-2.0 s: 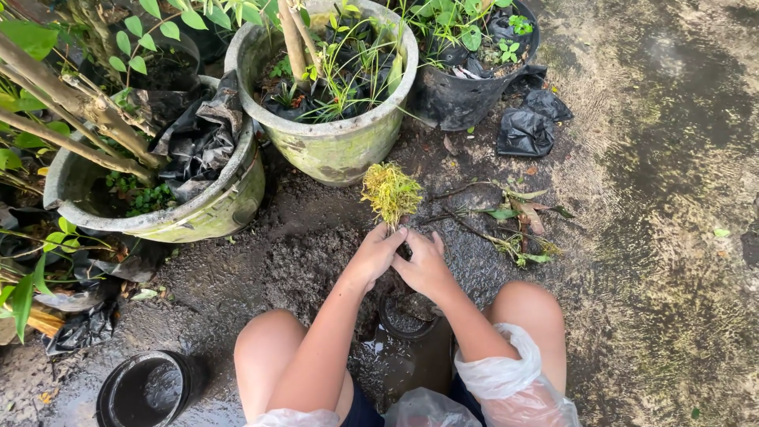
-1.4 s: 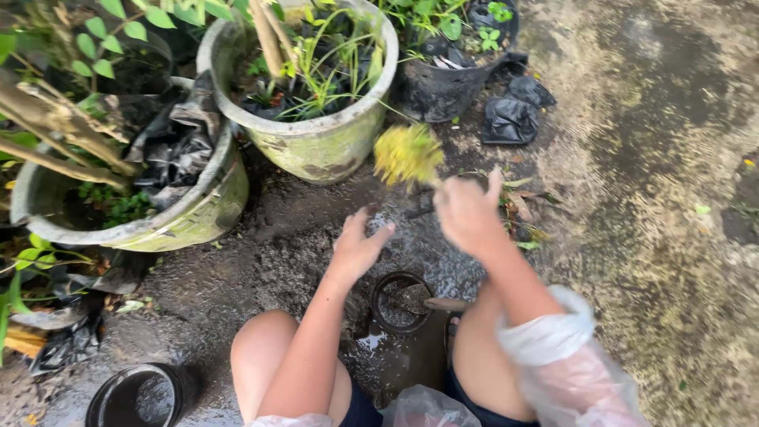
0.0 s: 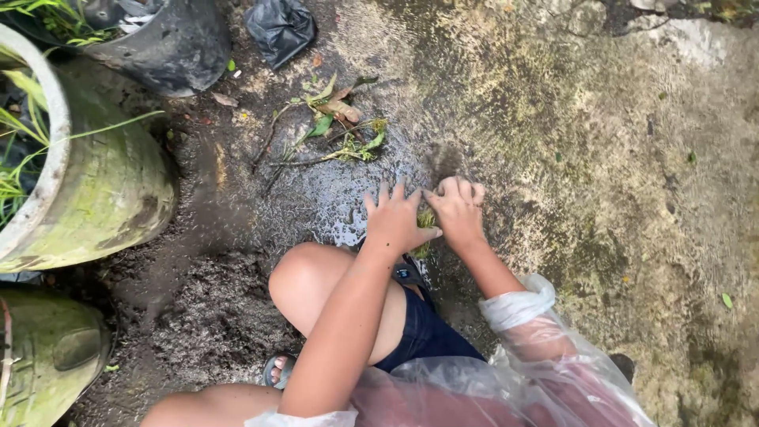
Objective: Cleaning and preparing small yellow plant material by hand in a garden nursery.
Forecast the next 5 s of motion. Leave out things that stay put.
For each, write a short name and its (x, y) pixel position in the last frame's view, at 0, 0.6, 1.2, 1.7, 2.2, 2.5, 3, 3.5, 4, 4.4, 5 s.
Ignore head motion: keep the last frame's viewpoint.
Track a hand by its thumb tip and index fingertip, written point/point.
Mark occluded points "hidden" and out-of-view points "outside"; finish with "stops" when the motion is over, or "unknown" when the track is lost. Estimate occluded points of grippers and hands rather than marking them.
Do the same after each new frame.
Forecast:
bunch of yellow-leaved seedlings with roots: (428, 216) (399, 188) (431, 151) (485, 175) (477, 207) (480, 196) (466, 212) (324, 181) (177, 325) (123, 297) (134, 295)
left hand: (440, 231)/(417, 191) (403, 197)/(393, 191) (386, 176)/(365, 168) (385, 170)/(365, 158) (387, 172)/(368, 159) (386, 171)/(368, 159) (388, 174)/(370, 164) (234, 213)/(212, 193) (135, 316)/(115, 308) (134, 326)/(141, 321) (147, 323)/(154, 323)
right hand: (435, 203)/(429, 199) (405, 187)/(422, 169) (434, 138)/(429, 146) (487, 169)/(484, 170) (477, 198)/(481, 201) (482, 185)/(481, 195) (465, 192)/(469, 204) (302, 156)/(307, 148) (134, 324)/(133, 294) (137, 248)/(139, 264) (169, 324)/(163, 314)

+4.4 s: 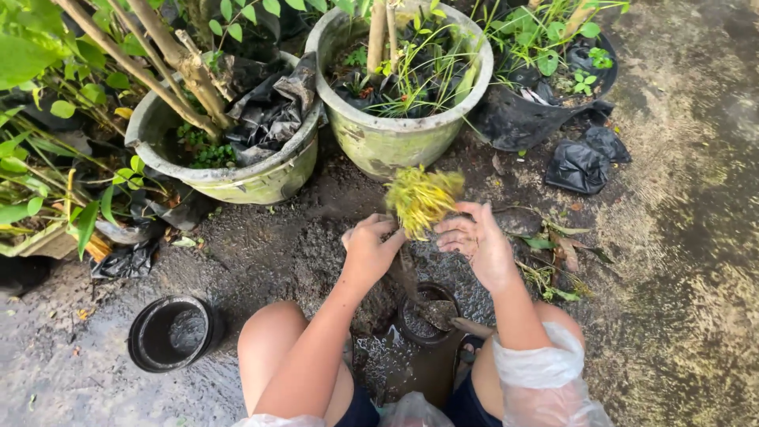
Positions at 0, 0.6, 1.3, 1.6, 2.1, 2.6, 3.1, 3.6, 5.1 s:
bunch of yellow-leaved seedlings with roots: (419, 211) (442, 222) (448, 211) (447, 210) (512, 198) outside outside outside (592, 344)
left hand: (406, 230)/(402, 229) (433, 242)/(427, 244) (431, 231)/(431, 231) (429, 234)/(428, 234) (490, 224)/(487, 219) outside outside (592, 397)/(593, 385) (599, 306)/(591, 307)
right hand: (482, 208)/(450, 209) (430, 254)/(433, 246) (438, 240)/(442, 235) (433, 239)/(439, 236) (507, 236)/(514, 220) outside outside outside (647, 411)/(651, 406)

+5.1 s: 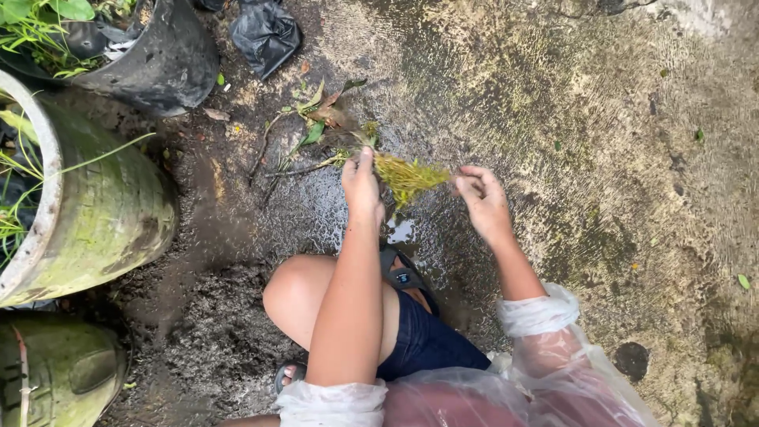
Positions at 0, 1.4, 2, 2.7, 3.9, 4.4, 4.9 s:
bunch of yellow-leaved seedlings with roots: (397, 176) (406, 166) (179, 247) (113, 376) (151, 342) (134, 365) (156, 335)
left hand: (368, 149)/(369, 152) (394, 152)/(388, 147) (164, 221)/(164, 212) (75, 361)/(86, 348) (115, 331)/(118, 315) (93, 349)/(104, 334) (130, 313)/(137, 308)
right hand: (458, 183)/(461, 172) (448, 134)/(451, 131) (209, 250)/(206, 243) (108, 360)/(113, 358) (158, 282)/(153, 283) (162, 228)/(158, 234) (142, 323)/(143, 318)

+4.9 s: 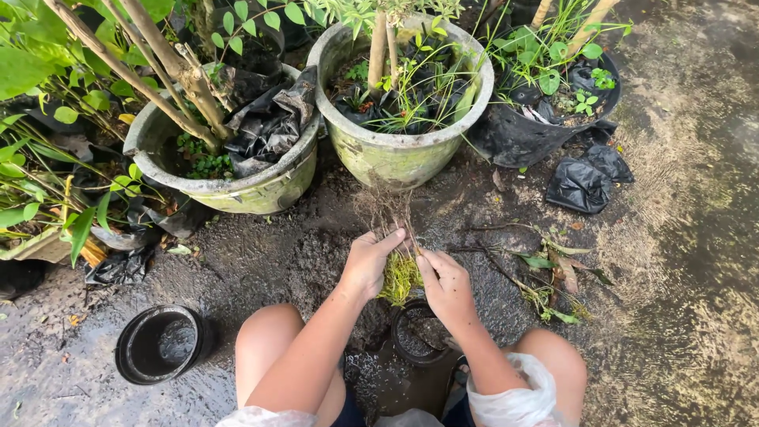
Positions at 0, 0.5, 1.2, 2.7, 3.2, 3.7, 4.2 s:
bunch of yellow-leaved seedlings with roots: (400, 261) (404, 262) (402, 273) (409, 274) (413, 274) (410, 277) (420, 273)
left hand: (402, 232)/(402, 233) (404, 227)/(405, 234) (416, 239)/(415, 239) (417, 235)/(418, 243) (406, 239)/(418, 234) (416, 249)/(408, 245) (421, 242)/(427, 249)
right hand: (424, 255)/(417, 249) (433, 252)/(423, 246) (419, 263)/(410, 267) (436, 251)/(422, 257) (441, 251)/(428, 254) (423, 261)/(413, 265) (436, 253)/(425, 261)

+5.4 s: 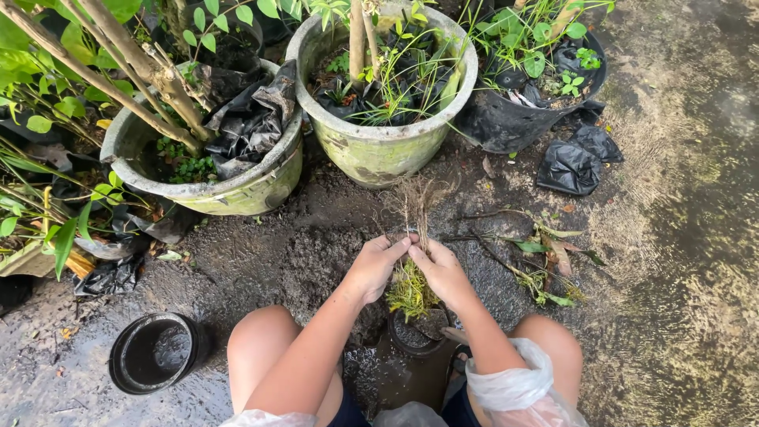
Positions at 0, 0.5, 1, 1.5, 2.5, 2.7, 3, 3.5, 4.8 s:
bunch of yellow-leaved seedlings with roots: (410, 270) (434, 258) (466, 247) (450, 257) (417, 276) (419, 278) (416, 280) (421, 278) (459, 249)
left hand: (409, 236)/(415, 241) (392, 230)/(400, 234) (383, 233)/(385, 224) (386, 230)/(381, 225) (411, 230)/(412, 245) (412, 235)/(417, 252) (413, 239)/(418, 257) (413, 233)/(417, 247) (412, 230)/(427, 246)
right hand: (412, 250)/(405, 247) (442, 232)/(432, 235) (477, 226)/(469, 227) (455, 237)/(445, 240) (411, 251)/(419, 252) (404, 240)/(412, 247) (412, 250)/(409, 256) (418, 245)/(422, 251) (404, 249)/(410, 230)

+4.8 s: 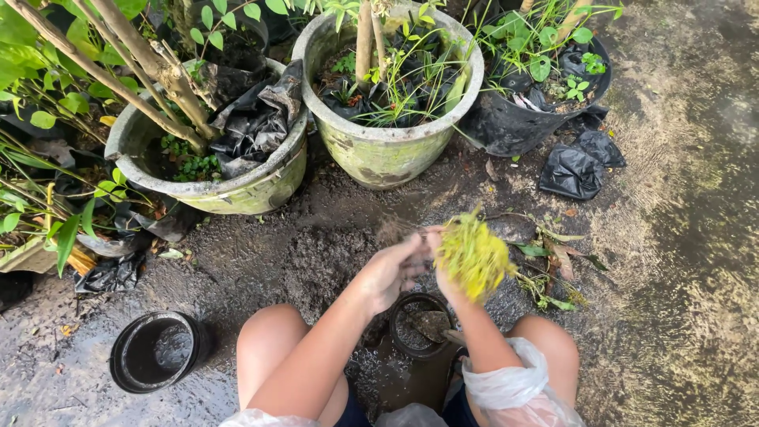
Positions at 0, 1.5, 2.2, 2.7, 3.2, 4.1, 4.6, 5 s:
bunch of yellow-leaved seedlings with roots: (465, 253) (421, 222) (408, 222) (413, 237) (411, 240) (411, 238) (412, 246) (420, 223)
left hand: (419, 233)/(433, 249) (386, 240)/(381, 241) (362, 243)/(363, 242) (371, 246)/(370, 247) (372, 239)/(367, 239) (363, 241)/(365, 243) (379, 249)/(378, 248) (390, 248)/(384, 254)
right hand: (410, 252)/(416, 233) (439, 240)/(441, 234) (441, 228)/(465, 206) (460, 224)/(475, 210) (439, 239)/(449, 239) (443, 254)/(440, 237) (424, 259)/(429, 222) (431, 260)/(448, 223)

